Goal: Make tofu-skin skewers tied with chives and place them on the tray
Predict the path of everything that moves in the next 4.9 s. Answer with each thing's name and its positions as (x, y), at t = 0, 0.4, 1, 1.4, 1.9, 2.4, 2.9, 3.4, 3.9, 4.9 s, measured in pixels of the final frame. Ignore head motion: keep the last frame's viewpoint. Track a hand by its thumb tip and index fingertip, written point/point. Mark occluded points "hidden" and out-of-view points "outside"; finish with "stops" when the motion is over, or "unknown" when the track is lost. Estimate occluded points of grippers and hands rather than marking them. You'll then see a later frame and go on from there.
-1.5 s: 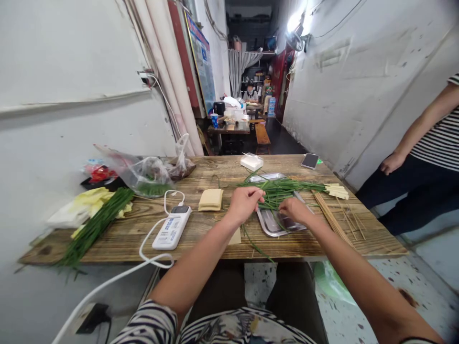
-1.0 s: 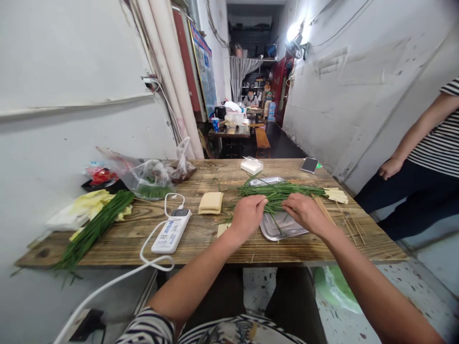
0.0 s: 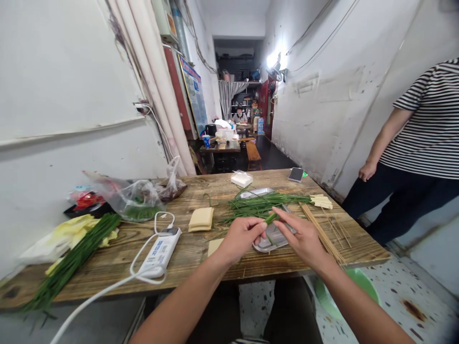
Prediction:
small bunch of green chives: (270, 219) (264, 228) (258, 231) (254, 227) (241, 219) (218, 225) (210, 242) (216, 258) (216, 258) (225, 233)
left hand: (270, 224)/(265, 239) (266, 225)/(260, 239) (253, 232)/(252, 246) (251, 228)/(258, 231) (239, 224)/(247, 218) (214, 227)/(222, 231) (209, 244)/(214, 242) (207, 265)/(216, 260) unknown
right hand: (278, 223)/(271, 209) (275, 226)/(267, 211) (266, 230)/(265, 233) (258, 229)/(261, 235) (242, 220)/(241, 219) (221, 227)/(219, 217) (216, 245)/(210, 248) (222, 257)/(223, 260) (222, 259)/(222, 258) (234, 234)/(231, 234)

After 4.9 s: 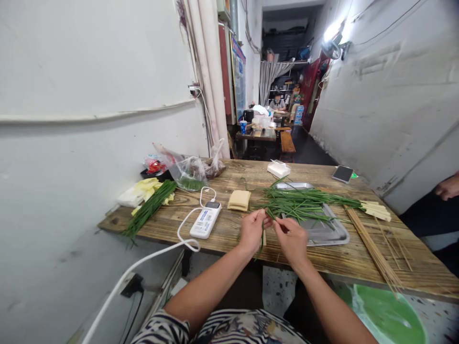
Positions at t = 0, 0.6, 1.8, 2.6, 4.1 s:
small bunch of green chives: (268, 219) (268, 220) (253, 233) hidden hidden
pale yellow tofu-skin sheet: (263, 239) (263, 239) (263, 239) (252, 222) (254, 224)
left hand: (267, 209)/(271, 214) (276, 212)/(276, 213) (252, 232)/(254, 235) (253, 238)/(255, 240) (252, 238)/(255, 241)
right hand: (276, 222)/(272, 221) (272, 225)/(266, 218) (258, 235)/(252, 233) (259, 238)/(259, 243) (260, 238)/(260, 245)

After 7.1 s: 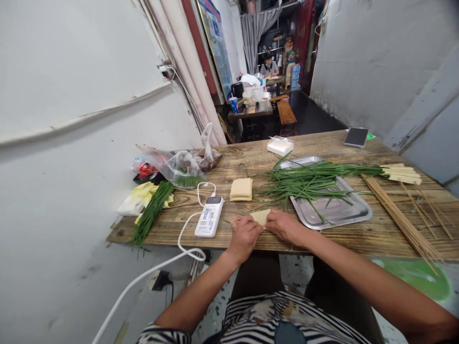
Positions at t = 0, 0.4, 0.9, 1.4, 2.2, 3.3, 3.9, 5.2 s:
right hand: (265, 226)/(271, 234) (265, 227)/(269, 232) (264, 227)/(268, 229) (265, 227)/(270, 230) (271, 232)/(263, 225) (268, 227)/(269, 229) stops

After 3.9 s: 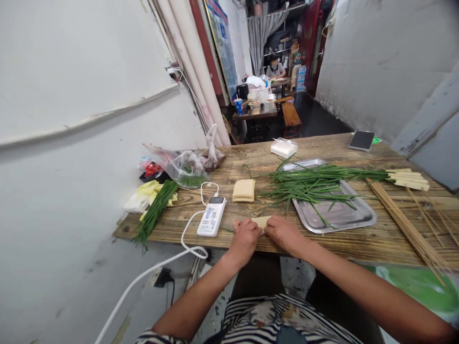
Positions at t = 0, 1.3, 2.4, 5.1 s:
left hand: (263, 231)/(261, 236) (261, 232)/(265, 228) (260, 225)/(262, 228) (256, 228)/(260, 223)
right hand: (265, 232)/(268, 236) (265, 229)/(269, 232) (265, 226)/(266, 227) (328, 238)/(320, 230)

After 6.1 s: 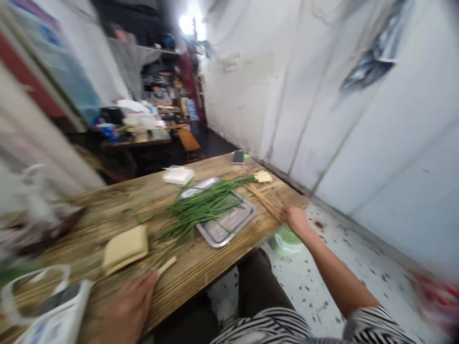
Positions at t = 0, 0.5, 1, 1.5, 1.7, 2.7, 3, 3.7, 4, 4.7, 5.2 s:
bamboo skewer: hidden (283, 216) (280, 241) (194, 291) (214, 262) (211, 239) (205, 250) (188, 279) stops
right hand: (283, 212)/(283, 216) (305, 229)/(300, 231) (307, 270)/(296, 265) (221, 304)/(221, 311) (234, 285)/(229, 276) (225, 253)/(223, 257) unknown

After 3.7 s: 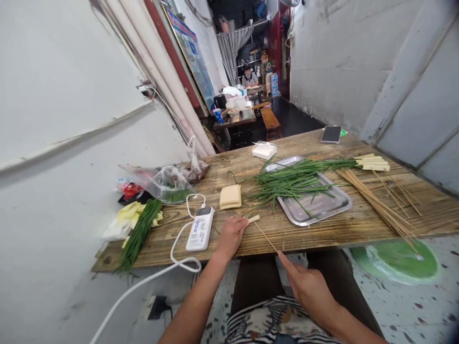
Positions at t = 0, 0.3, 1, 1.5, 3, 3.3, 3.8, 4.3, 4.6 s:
bamboo skewer: (268, 240) (271, 240) (270, 240) (270, 240) (269, 239) (268, 239) (264, 233) (254, 215) (254, 215)
right hand: (294, 272)/(278, 253) (296, 273)/(282, 255) (293, 272)/(279, 253) (291, 271)/(279, 253) (291, 272)/(277, 252) (292, 273)/(276, 252) (282, 263)/(270, 245) (265, 234)/(259, 224) (269, 239)/(262, 226)

